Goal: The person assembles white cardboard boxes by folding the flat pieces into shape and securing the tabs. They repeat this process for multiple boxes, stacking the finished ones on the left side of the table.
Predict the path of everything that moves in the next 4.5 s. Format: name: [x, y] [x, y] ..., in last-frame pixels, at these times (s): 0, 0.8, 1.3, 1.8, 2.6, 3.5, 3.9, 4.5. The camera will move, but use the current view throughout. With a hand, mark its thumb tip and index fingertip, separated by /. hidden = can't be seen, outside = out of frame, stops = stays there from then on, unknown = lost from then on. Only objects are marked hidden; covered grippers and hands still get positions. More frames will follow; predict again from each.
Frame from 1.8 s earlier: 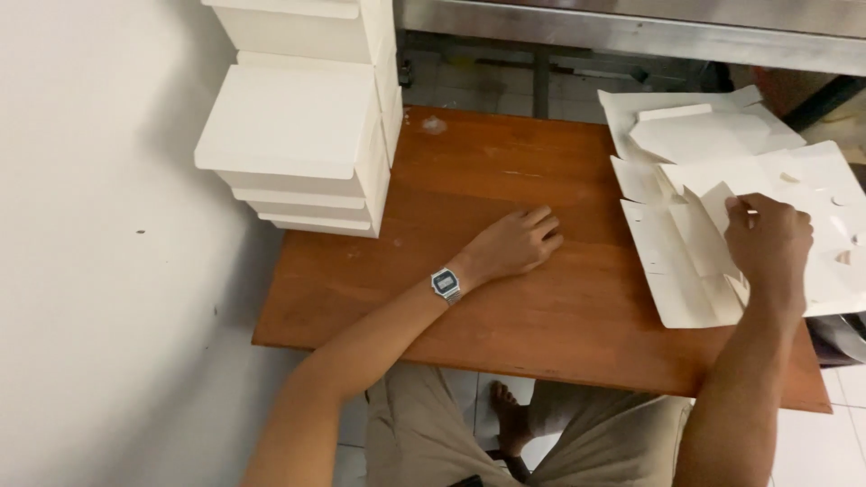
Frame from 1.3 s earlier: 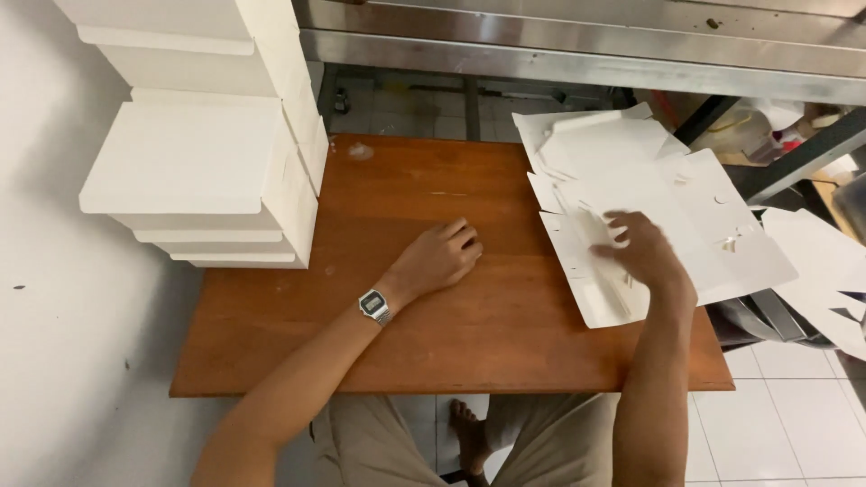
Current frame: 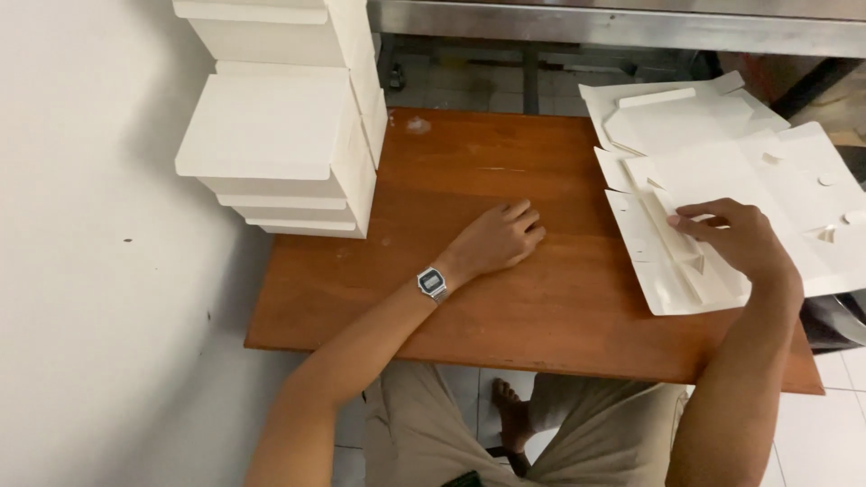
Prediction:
white cardboard folding box: [731, 216] [753, 209] [749, 217] [569, 228] [546, 233] [535, 240] [526, 252] [528, 271]
left hand: [531, 232]/[523, 241] [682, 216]/[662, 214] [674, 226]/[663, 223] [516, 166]/[547, 187] [473, 175]/[451, 158] [493, 168]/[461, 128] [495, 154]/[472, 156] [594, 226]/[575, 197]
right hand: [672, 220]/[678, 219] [685, 239]/[693, 214] [727, 198]/[721, 205] [718, 297]/[680, 298] [628, 166]/[616, 134] [589, 189]/[627, 129] [575, 191]/[586, 154] [608, 164]/[584, 151]

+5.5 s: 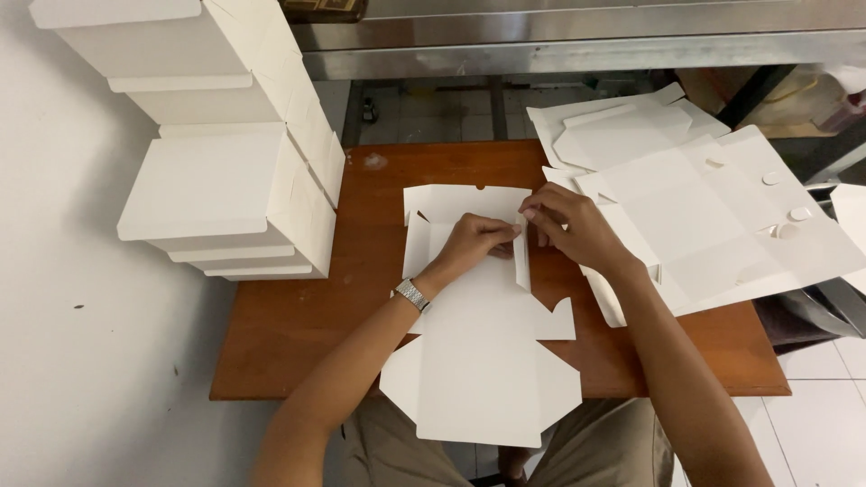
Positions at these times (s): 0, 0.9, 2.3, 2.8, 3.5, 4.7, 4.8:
white cardboard folding box: [476, 311] [478, 312] [467, 319] [446, 318] stops
left hand: [519, 232]/[524, 233] [514, 228]/[516, 237] [424, 268]/[404, 242] [478, 257]/[498, 237] [483, 251]/[487, 249] [495, 246]/[490, 251] [498, 247]/[492, 251]
right hand: [531, 213]/[524, 212] [524, 218]/[518, 205] [544, 228]/[554, 237] [513, 240]/[514, 244] [524, 231]/[525, 230] [517, 246]/[509, 239] [512, 242]/[505, 241]

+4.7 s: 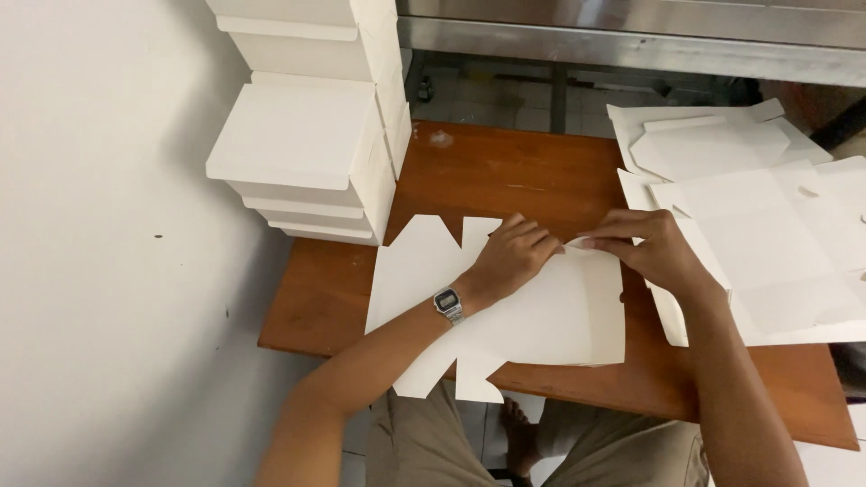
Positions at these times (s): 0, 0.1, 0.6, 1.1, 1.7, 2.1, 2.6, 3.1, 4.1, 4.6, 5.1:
white cardboard folding box: [503, 308] [501, 308] [502, 308] [502, 309] [605, 240] [544, 258] [510, 258] [529, 235] [538, 249] [538, 208] [528, 243]
left hand: [559, 244]/[552, 248] [563, 246]/[555, 249] [565, 246]/[559, 241] [557, 272]/[556, 227] [523, 194]/[474, 226] [492, 216]/[452, 229] [464, 227]/[429, 206] [468, 191]/[475, 178] [473, 208]/[473, 190] [472, 202]/[473, 184] [480, 214]/[481, 196]
right hand: [586, 247]/[579, 239] [582, 242]/[575, 240] [580, 241]/[569, 238] [586, 256]/[572, 253] [697, 240]/[696, 226] [631, 249]/[642, 279] [606, 253]/[608, 263] [606, 218]/[601, 207] [620, 225]/[617, 215] [605, 221]/[604, 201] [589, 260]/[584, 239]

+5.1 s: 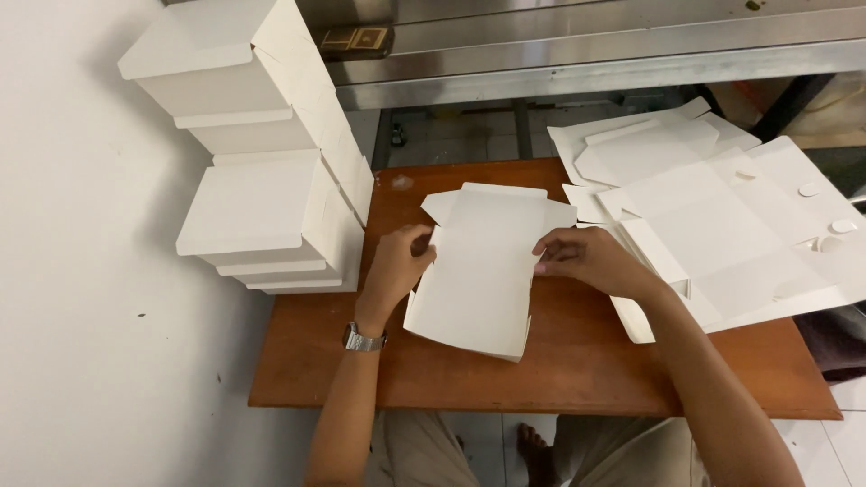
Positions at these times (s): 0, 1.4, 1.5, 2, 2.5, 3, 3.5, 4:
white cardboard folding box: [484, 266] [479, 244] [479, 242] [485, 249] stops
left hand: [436, 247]/[436, 231] [416, 231]/[426, 224] [419, 233]/[423, 226] [423, 251]/[431, 226] [425, 251]/[435, 226] [429, 249]/[437, 225] [433, 243]/[438, 229] [440, 244]/[441, 248]
right hand: [542, 273]/[535, 255] [543, 246]/[548, 241] [544, 257]/[546, 247] [542, 274]/[536, 263] [533, 278]/[533, 272] [529, 292]/[531, 287] [515, 298]/[506, 295] [536, 317]/[515, 239]

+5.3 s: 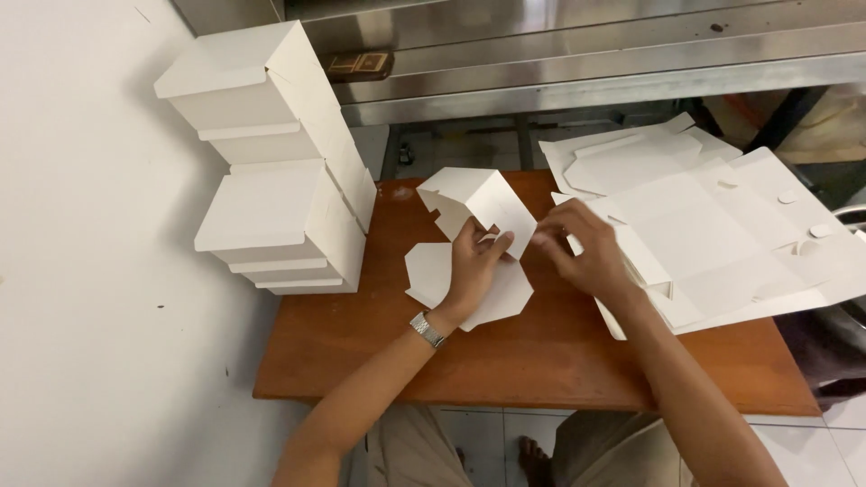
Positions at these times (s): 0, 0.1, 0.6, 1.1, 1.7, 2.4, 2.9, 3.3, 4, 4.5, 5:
white cardboard folding box: [474, 241] [473, 237] [462, 251] [457, 255] [455, 258] [487, 266] [505, 198] [491, 262] [502, 216] [494, 227] [496, 247]
left hand: [511, 233]/[499, 229] [518, 230]/[507, 211] [499, 226]/[504, 220] [492, 229]/[491, 224] [502, 233]/[500, 236] [496, 234]/[501, 233] [449, 209]/[426, 177] [440, 240]/[452, 225] [429, 197]/[431, 185] [424, 195]/[426, 191] [442, 232]/[450, 210]
right hand: [529, 238]/[536, 229] [505, 258]/[518, 226] [515, 254]/[514, 246] [507, 256]/[510, 248] [504, 255]/[506, 246] [530, 258]/[537, 189] [581, 209]/[603, 183] [587, 207]/[575, 175] [553, 235]/[569, 198] [569, 204]/[564, 228] [560, 229]/[545, 212]

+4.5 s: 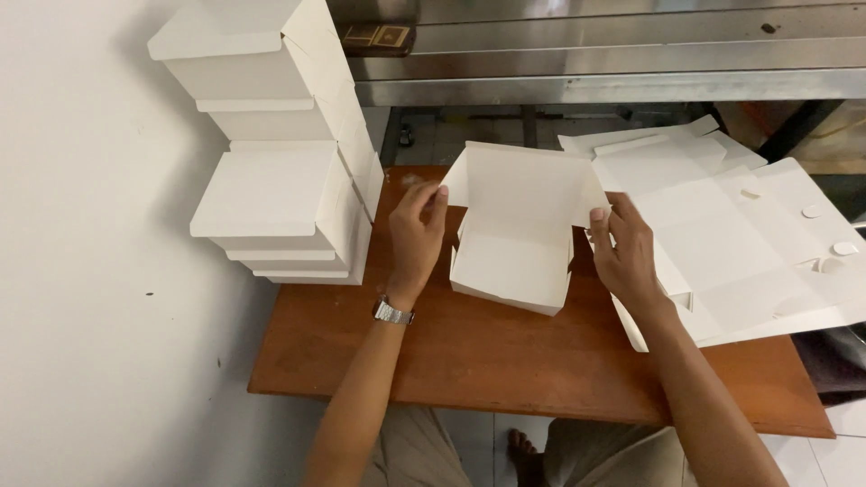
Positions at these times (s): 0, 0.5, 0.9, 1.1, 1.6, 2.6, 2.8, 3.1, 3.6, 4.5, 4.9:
white cardboard folding box: [517, 227] [516, 248] [521, 249] [519, 250] [522, 251] [514, 232] [515, 232] [512, 230] [519, 221] stops
left hand: [444, 188]/[446, 183] [461, 229]/[470, 205] [468, 224]/[475, 199] [467, 217]/[471, 198] [474, 217]/[473, 200] [461, 242]/[472, 203] [455, 255]/[472, 209] [466, 260]/[477, 207] [466, 244]/[486, 210] [488, 241]/[502, 220] [493, 235]/[497, 224]
right hand: [599, 208]/[589, 232] [586, 234]/[571, 215] [576, 234]/[565, 215] [581, 235]/[568, 216] [581, 228]/[576, 213] [568, 254]/[558, 212] [566, 271]/[558, 220] [557, 274]/[559, 231] [553, 262]/[562, 227] [549, 251]/[564, 245] [530, 243]/[530, 237]

